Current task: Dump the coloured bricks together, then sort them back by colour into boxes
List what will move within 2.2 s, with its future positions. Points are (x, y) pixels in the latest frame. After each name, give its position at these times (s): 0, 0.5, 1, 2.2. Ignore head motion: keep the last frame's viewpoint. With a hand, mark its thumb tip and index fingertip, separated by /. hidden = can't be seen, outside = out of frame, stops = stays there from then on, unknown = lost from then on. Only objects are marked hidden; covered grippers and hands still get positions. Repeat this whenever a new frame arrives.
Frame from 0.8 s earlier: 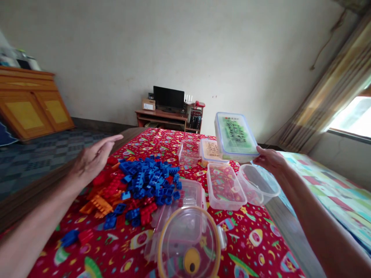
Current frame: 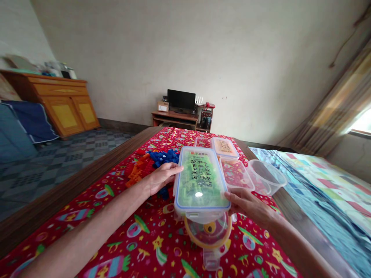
clear rectangular box for green bricks: (201, 185) (200, 198) (198, 207) (172, 207)
blue-rimmed lid with writing (green brick box): (201, 178) (201, 187) (213, 176) (207, 142)
green toy bricks: (201, 184) (200, 198) (195, 204) (172, 207)
left hand: (187, 169)/(182, 170) (187, 177)/(177, 175) (187, 169)/(183, 171) (160, 189)/(164, 185)
right hand: (226, 193)/(226, 208) (222, 190)/(218, 194) (234, 176)/(233, 175) (226, 134)/(224, 133)

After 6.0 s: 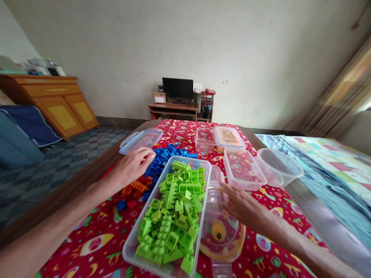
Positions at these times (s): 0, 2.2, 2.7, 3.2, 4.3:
round lid with orange rim: (220, 228) (141, 139) stops
rectangular lid with pink rim: (216, 185) (216, 185) (216, 185) hidden (215, 127)
right hand: (229, 202)/(219, 198) (228, 195)/(223, 184) (235, 191)/(233, 198) unknown

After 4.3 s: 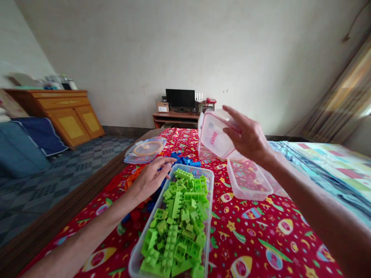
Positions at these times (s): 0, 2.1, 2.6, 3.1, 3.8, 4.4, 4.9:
rectangular lid with pink rim: (218, 135) (145, 148) stops
clear rectangular box for green bricks: (176, 222) (178, 214) (178, 214) (177, 225) (201, 162) (195, 161) (195, 158)
green toy bricks: (176, 223) (179, 213) (179, 213) (178, 225) (198, 162) (188, 163) (186, 168)
left hand: (172, 164)/(177, 162) (124, 153)/(126, 145) (165, 156)/(171, 157) (165, 201)/(166, 179) (154, 153)/(158, 145) (182, 167)/(182, 152) (195, 185)/(196, 172)
right hand: (225, 128)/(220, 109) (231, 147)/(222, 142) unknown

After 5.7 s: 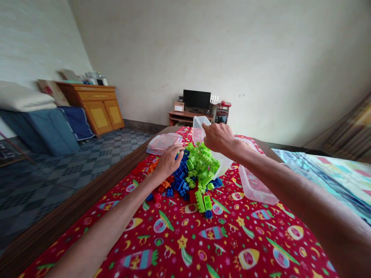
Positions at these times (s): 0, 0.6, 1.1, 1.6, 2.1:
clear rectangular box for green bricks: (212, 148) (200, 149) (204, 145) (199, 144) (212, 136)
green toy bricks: (202, 168) (201, 185) (200, 182) stops
left hand: (183, 152)/(186, 150) (205, 168)/(205, 165) (199, 165)/(197, 166) (192, 157)/(195, 150) (189, 149)/(188, 140)
right hand: (208, 135)/(205, 130) (193, 140)/(191, 134) (205, 135)/(198, 126) (200, 136)/(191, 125) (223, 126)/(218, 111)

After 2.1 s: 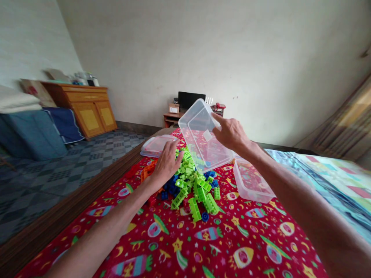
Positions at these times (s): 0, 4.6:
left hand: (184, 151)/(182, 142) (225, 136)/(226, 145)
right hand: (216, 128)/(212, 114) (278, 152)/(273, 150)

